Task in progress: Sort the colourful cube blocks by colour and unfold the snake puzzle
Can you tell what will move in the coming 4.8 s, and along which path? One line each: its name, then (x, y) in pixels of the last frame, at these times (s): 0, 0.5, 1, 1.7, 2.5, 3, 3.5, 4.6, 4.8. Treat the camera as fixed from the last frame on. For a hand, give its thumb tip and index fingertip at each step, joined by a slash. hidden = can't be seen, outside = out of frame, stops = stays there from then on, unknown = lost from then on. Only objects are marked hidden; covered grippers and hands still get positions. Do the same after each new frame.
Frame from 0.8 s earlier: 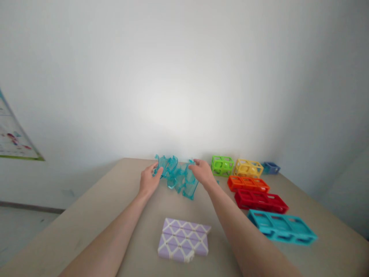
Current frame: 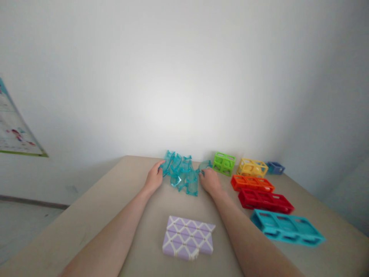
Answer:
purple and white snake puzzle: (188, 237) (188, 237) (185, 237) (184, 220) (185, 220) (185, 221) (185, 217) stops
green magnetic tile block: (224, 162) (224, 162) (224, 162) (224, 162) (225, 162) (234, 163) stops
curved translucent teal track piece: (205, 167) (204, 166) (204, 166) (204, 166) (204, 166) (204, 166) (198, 166) (193, 169) (196, 171)
left hand: (162, 168)/(166, 162) (168, 168)/(170, 164) (199, 248)/(202, 224) (201, 219)/(197, 203) (200, 212)/(200, 201) (200, 211)/(200, 202) (187, 184)/(188, 188) (164, 171)/(165, 165) (164, 171)/(165, 165)
right hand: (200, 172)/(201, 173) (208, 176)/(207, 168) (210, 187)/(205, 185) (207, 177)/(204, 168) (209, 172)/(212, 163) (209, 172)/(213, 163) (206, 173)/(202, 164) (202, 169)/(207, 171) (203, 170)/(207, 174)

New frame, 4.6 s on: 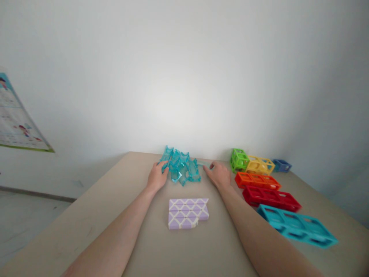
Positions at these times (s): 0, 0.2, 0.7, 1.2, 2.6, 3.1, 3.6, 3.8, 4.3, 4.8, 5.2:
purple and white snake puzzle: (188, 213) (188, 213) (188, 213) (186, 212) (201, 181) (202, 180) (203, 180) (206, 179) (204, 180) (205, 178) (208, 178)
left hand: (167, 167)/(168, 162) (167, 167)/(168, 162) (168, 167)/(169, 161) (185, 180)/(187, 184) (197, 185)/(192, 191) (195, 183)/(192, 189) (195, 181)/(199, 182) (195, 184)/(199, 181) (196, 180)/(194, 180) (196, 180)/(193, 180) (198, 179)/(192, 179)
right hand: (206, 166)/(211, 168) (207, 167)/(210, 171) (207, 166)/(207, 165) (194, 234)/(187, 199) (196, 197)/(198, 184) (196, 195)/(201, 180) (198, 194)/(201, 180) (204, 191)/(199, 183) (203, 187)/(200, 184) (203, 186)/(203, 180) (203, 185)/(210, 178)

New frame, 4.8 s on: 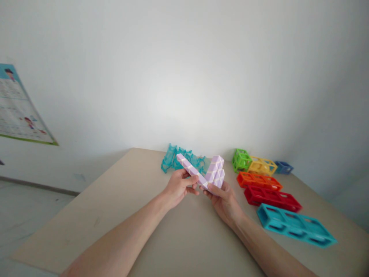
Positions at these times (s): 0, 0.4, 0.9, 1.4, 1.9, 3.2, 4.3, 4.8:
purple and white snake puzzle: (208, 176) (211, 177) (211, 179) (210, 179) (212, 182) (197, 204) (190, 197) (200, 210)
left hand: (202, 177)/(198, 177) (203, 176)/(196, 176) (207, 183)/(202, 178) (207, 186)/(202, 178) (206, 185)/(204, 177) (201, 175)/(197, 188) (201, 176)/(199, 193) (206, 185)/(201, 196)
right hand: (208, 183)/(207, 177) (207, 182)/(214, 176) (211, 180)/(210, 178) (209, 180)/(207, 177) (212, 180)/(213, 177) (200, 189)/(197, 195) (204, 185)/(204, 193) (205, 183)/(203, 193)

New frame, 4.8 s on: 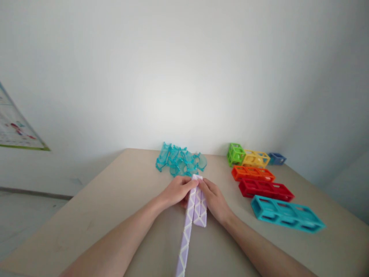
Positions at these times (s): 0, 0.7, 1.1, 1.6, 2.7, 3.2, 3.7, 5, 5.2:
purple and white snake puzzle: (193, 206) (196, 208) (195, 209) (197, 218) (198, 217) (191, 213) (176, 202) (208, 196) (202, 198)
left hand: (199, 181)/(194, 192) (200, 186)/(192, 197) (199, 187)/(191, 196) (201, 191)/(189, 200) (201, 195)/(189, 203) (198, 191)/(187, 200) (197, 194)/(190, 204) (197, 175)/(197, 181) (199, 179)/(198, 177)
right hand: (198, 179)/(197, 189) (200, 182)/(198, 189) (197, 181)/(198, 196) (197, 181)/(196, 194) (197, 184)/(198, 198) (201, 189)/(197, 188) (196, 185)/(205, 198) (207, 175)/(203, 188) (202, 178)/(196, 190)

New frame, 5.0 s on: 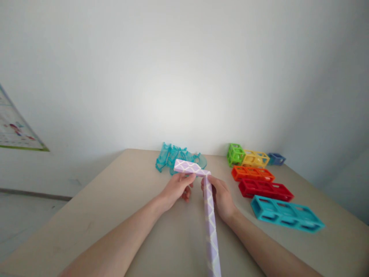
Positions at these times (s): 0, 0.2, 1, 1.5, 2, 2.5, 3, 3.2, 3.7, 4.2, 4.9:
purple and white snake puzzle: (208, 196) (202, 199) (208, 202) (209, 202) (209, 205) (209, 206) (204, 207) (201, 207) (200, 208) (197, 205) (197, 209)
left hand: (197, 175)/(196, 182) (198, 179)/(198, 177) (200, 183)/(197, 179) (198, 180)/(198, 183) (199, 179)/(196, 184) (200, 178)/(196, 185) (198, 176)/(190, 185) (197, 174)/(189, 184) (197, 174)/(191, 183) (195, 172)/(189, 183) (192, 171)/(190, 184)
right hand: (207, 176)/(203, 188) (202, 178)/(196, 190) (198, 181)/(199, 196) (194, 184)/(195, 193) (194, 184)/(194, 193) (194, 185)/(194, 193) (193, 185)/(190, 194) (193, 183)/(188, 193) (194, 182)/(188, 195) (192, 185)/(191, 200) (188, 190)/(194, 199)

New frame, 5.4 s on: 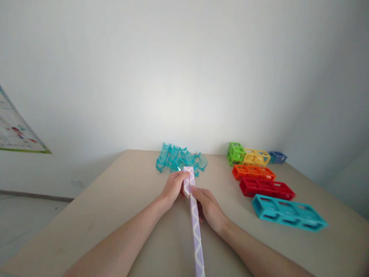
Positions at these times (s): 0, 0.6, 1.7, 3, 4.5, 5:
purple and white snake puzzle: (194, 210) (198, 214) (217, 208) (195, 214) (199, 211) (199, 212)
left hand: (189, 172)/(186, 182) (197, 177)/(191, 189) (189, 178)/(197, 172) (189, 174)/(189, 180) (186, 165)/(190, 172) (187, 167)/(188, 172)
right hand: (190, 186)/(189, 202) (195, 181)/(193, 205) (200, 180)/(210, 208) (187, 189)/(194, 215) (195, 183)/(185, 197) (187, 194)/(189, 200)

